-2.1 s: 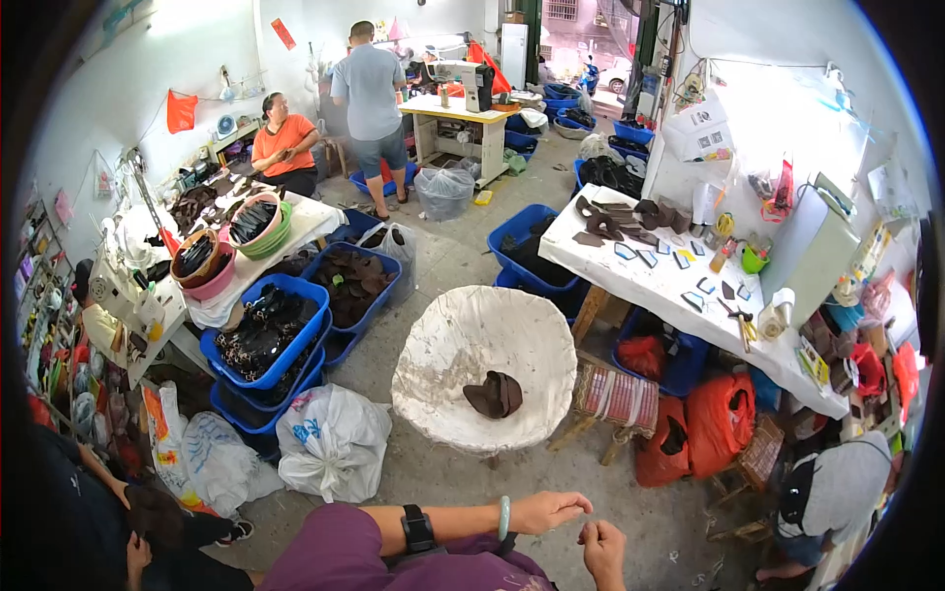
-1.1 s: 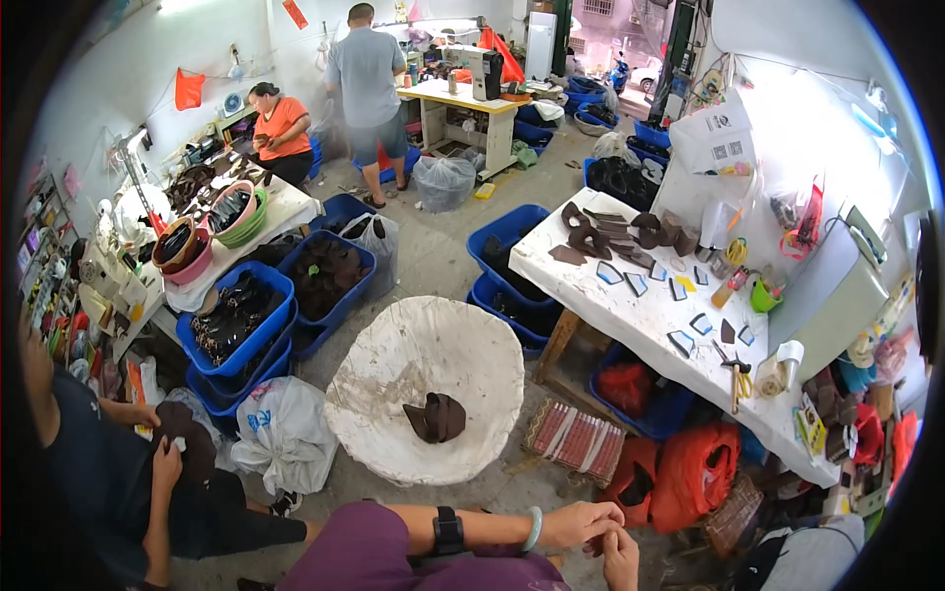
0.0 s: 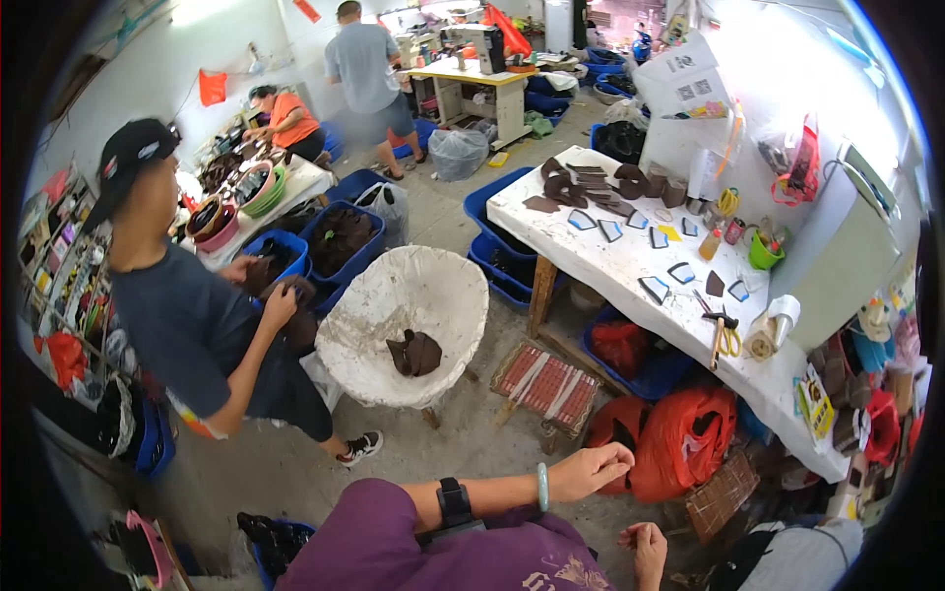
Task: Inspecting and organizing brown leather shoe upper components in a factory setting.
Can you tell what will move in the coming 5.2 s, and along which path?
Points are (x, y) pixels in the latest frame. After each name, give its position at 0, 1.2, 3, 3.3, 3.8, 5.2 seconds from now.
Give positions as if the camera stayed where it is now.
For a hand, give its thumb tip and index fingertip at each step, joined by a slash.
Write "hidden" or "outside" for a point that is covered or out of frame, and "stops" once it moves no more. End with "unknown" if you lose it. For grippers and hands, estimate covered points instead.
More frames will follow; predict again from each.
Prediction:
left hand: (624, 468)/(626, 463) (456, 447)/(461, 423) (511, 416)/(511, 416) (558, 392)/(553, 392) (556, 367)/(557, 366) (492, 359)/(489, 363)
right hand: (646, 521)/(630, 531) (632, 499)/(628, 508) (665, 465)/(671, 466) (714, 419)/(720, 421) (701, 434)/(703, 436) unknown

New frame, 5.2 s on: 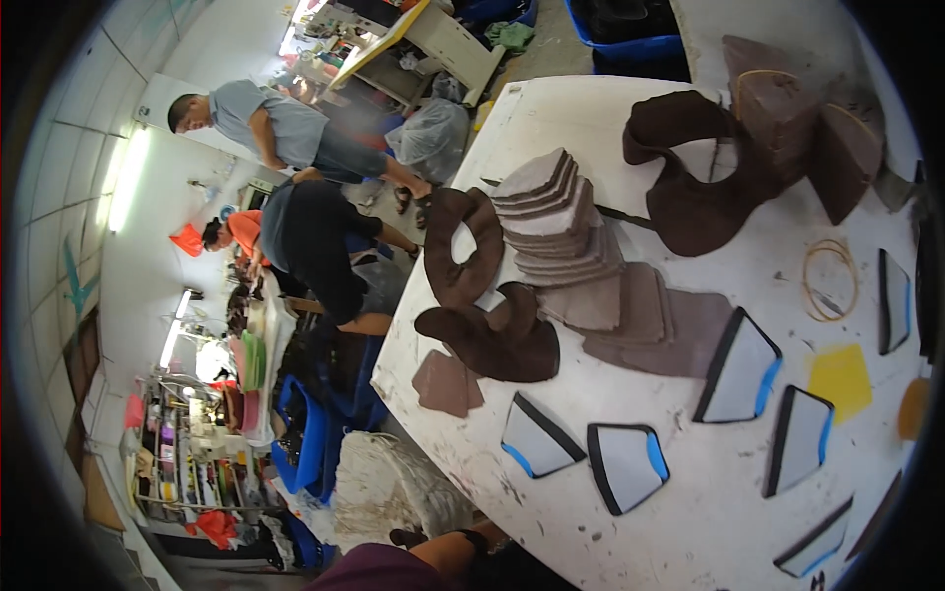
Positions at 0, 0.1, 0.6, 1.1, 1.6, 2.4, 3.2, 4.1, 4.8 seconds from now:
curved dark brown shoe upper: (495, 346) (495, 346) (495, 346) (495, 346) (495, 346) (495, 346) (495, 346) (401, 339) (599, 540)
left hand: (519, 529)/(522, 522) (519, 529)/(524, 523) (544, 521)/(549, 512) (513, 482)/(524, 475) unknown

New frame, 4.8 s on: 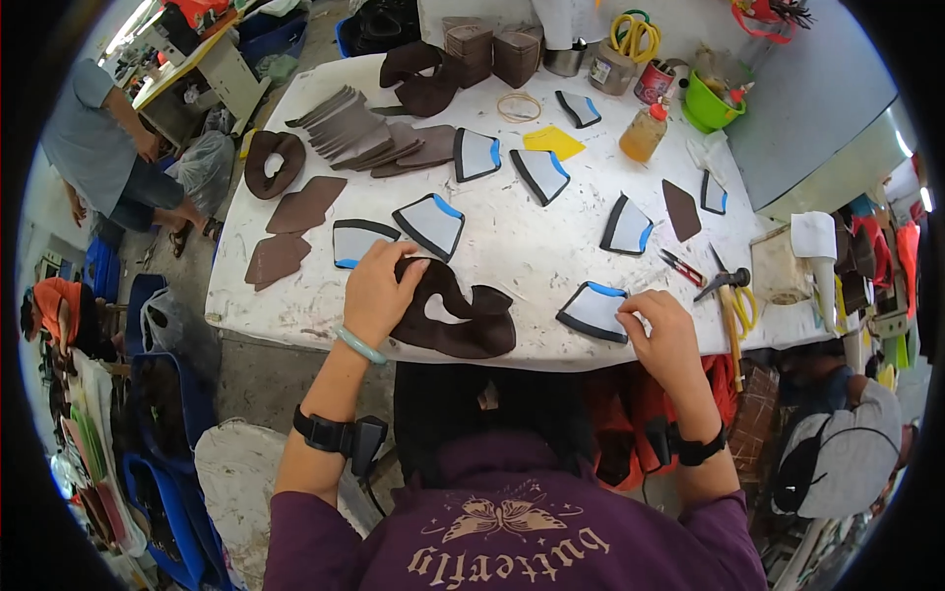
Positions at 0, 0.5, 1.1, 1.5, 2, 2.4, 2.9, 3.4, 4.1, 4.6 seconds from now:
flat brown leather heel piece: (681, 210) (681, 210) (681, 210) (681, 210) (671, 198) (634, 333) (602, 342) (603, 354) (601, 372) (597, 359)
grey heel insert with black and blue edges: (595, 310) (593, 311) (577, 300) stops
left hand: (422, 267)/(412, 256) (370, 312)/(365, 307) (264, 271)/(251, 271) (239, 283)/(225, 275) (450, 366)/(453, 353) (619, 355)/(621, 281) (602, 352)/(589, 353) (594, 375)/(580, 361) (583, 369)/(574, 366) (565, 356)/(568, 354)
right hand: (625, 316)/(630, 313) (604, 333)/(610, 275) (589, 326)/(598, 257) (649, 276)/(655, 265) (677, 213)/(681, 213) (634, 328)/(633, 316) (615, 348)/(606, 328) (601, 375)/(596, 362) (617, 365)/(608, 356) (610, 346)/(594, 345)

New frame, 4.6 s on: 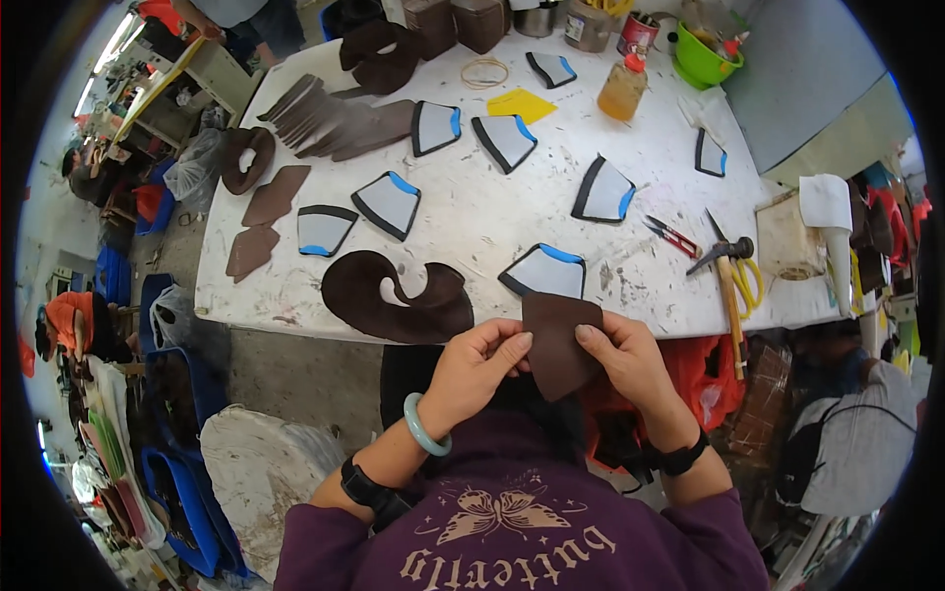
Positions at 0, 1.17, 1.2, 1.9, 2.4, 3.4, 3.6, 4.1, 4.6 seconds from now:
flat brown leather heel piece: (561, 343) (648, 315) (649, 313) (645, 321) (659, 309) (581, 288) (577, 288) stops
grey heel insert with black and blue edges: (545, 273) (555, 276) (554, 279) (548, 299) (560, 305) (545, 283) (544, 284) hidden hidden
left hand: (525, 339)/(533, 335) (537, 313)/(551, 301) (535, 315)/(549, 303) (530, 316)/(525, 309) (527, 342)/(531, 324) (538, 353)/(549, 323) stops
right hand: (578, 328)/(564, 325) (664, 321)/(651, 309) (664, 321)/(652, 309) (659, 347)/(664, 316) (670, 319)/(672, 288) (591, 280)/(596, 278) (589, 280)/(596, 280) stops

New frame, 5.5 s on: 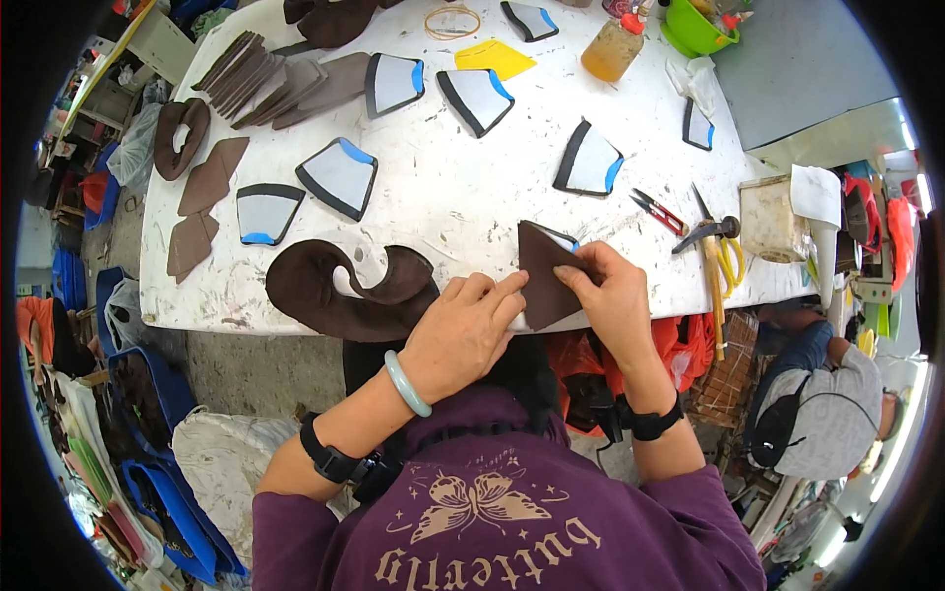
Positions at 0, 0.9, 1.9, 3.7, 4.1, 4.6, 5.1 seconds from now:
flat brown leather heel piece: (552, 276) (552, 270) (557, 267) (553, 260) (555, 276) (508, 353) (281, 322)
left hand: (508, 336)/(518, 304) (513, 312)/(532, 280) (527, 281)/(525, 277) (514, 337)/(531, 254) (536, 325)/(544, 297) (489, 338)/(486, 318) (235, 316)/(243, 282)
right hand: (567, 265)/(575, 262) (567, 262)/(581, 261) (565, 278)/(581, 254) (552, 328)/(545, 311) (559, 345)/(554, 335) (530, 330)/(528, 325) (320, 322)/(311, 221)

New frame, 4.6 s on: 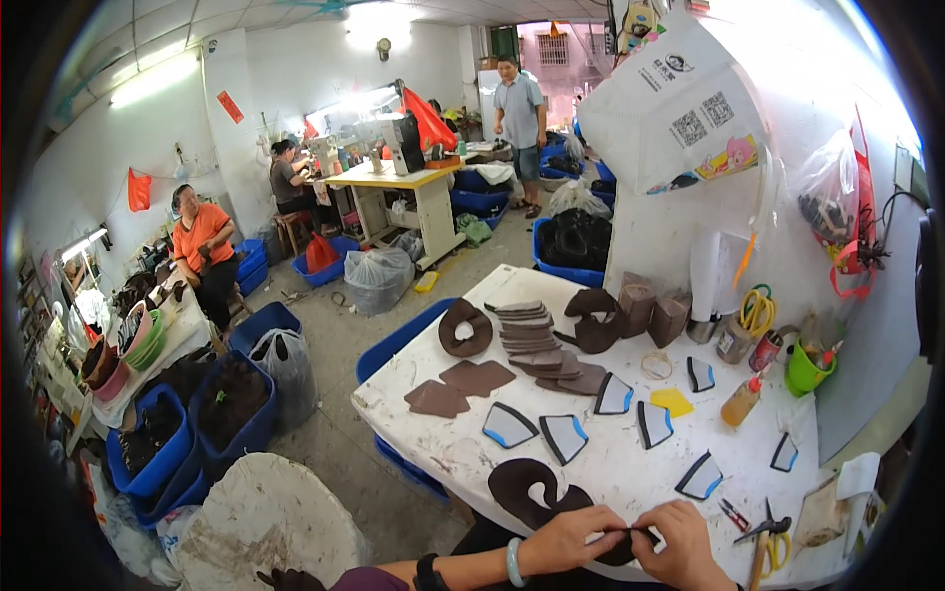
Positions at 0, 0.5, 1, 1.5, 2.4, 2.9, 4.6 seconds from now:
flat brown leather heel piece: (623, 544) (536, 477) (517, 463) (500, 473) (479, 519) (474, 506) outside
left hand: (616, 535)/(619, 527) (516, 460)/(524, 451) (507, 454)/(514, 444) (495, 457)/(505, 452) (485, 526)/(470, 519) (467, 494)/(472, 488) outside
right hand: (640, 534)/(642, 528) (565, 485)/(578, 447) (524, 476)/(542, 444) (527, 462)/(536, 434) (496, 505)/(491, 509) (505, 489)/(500, 458) (514, 230)/(519, 218)

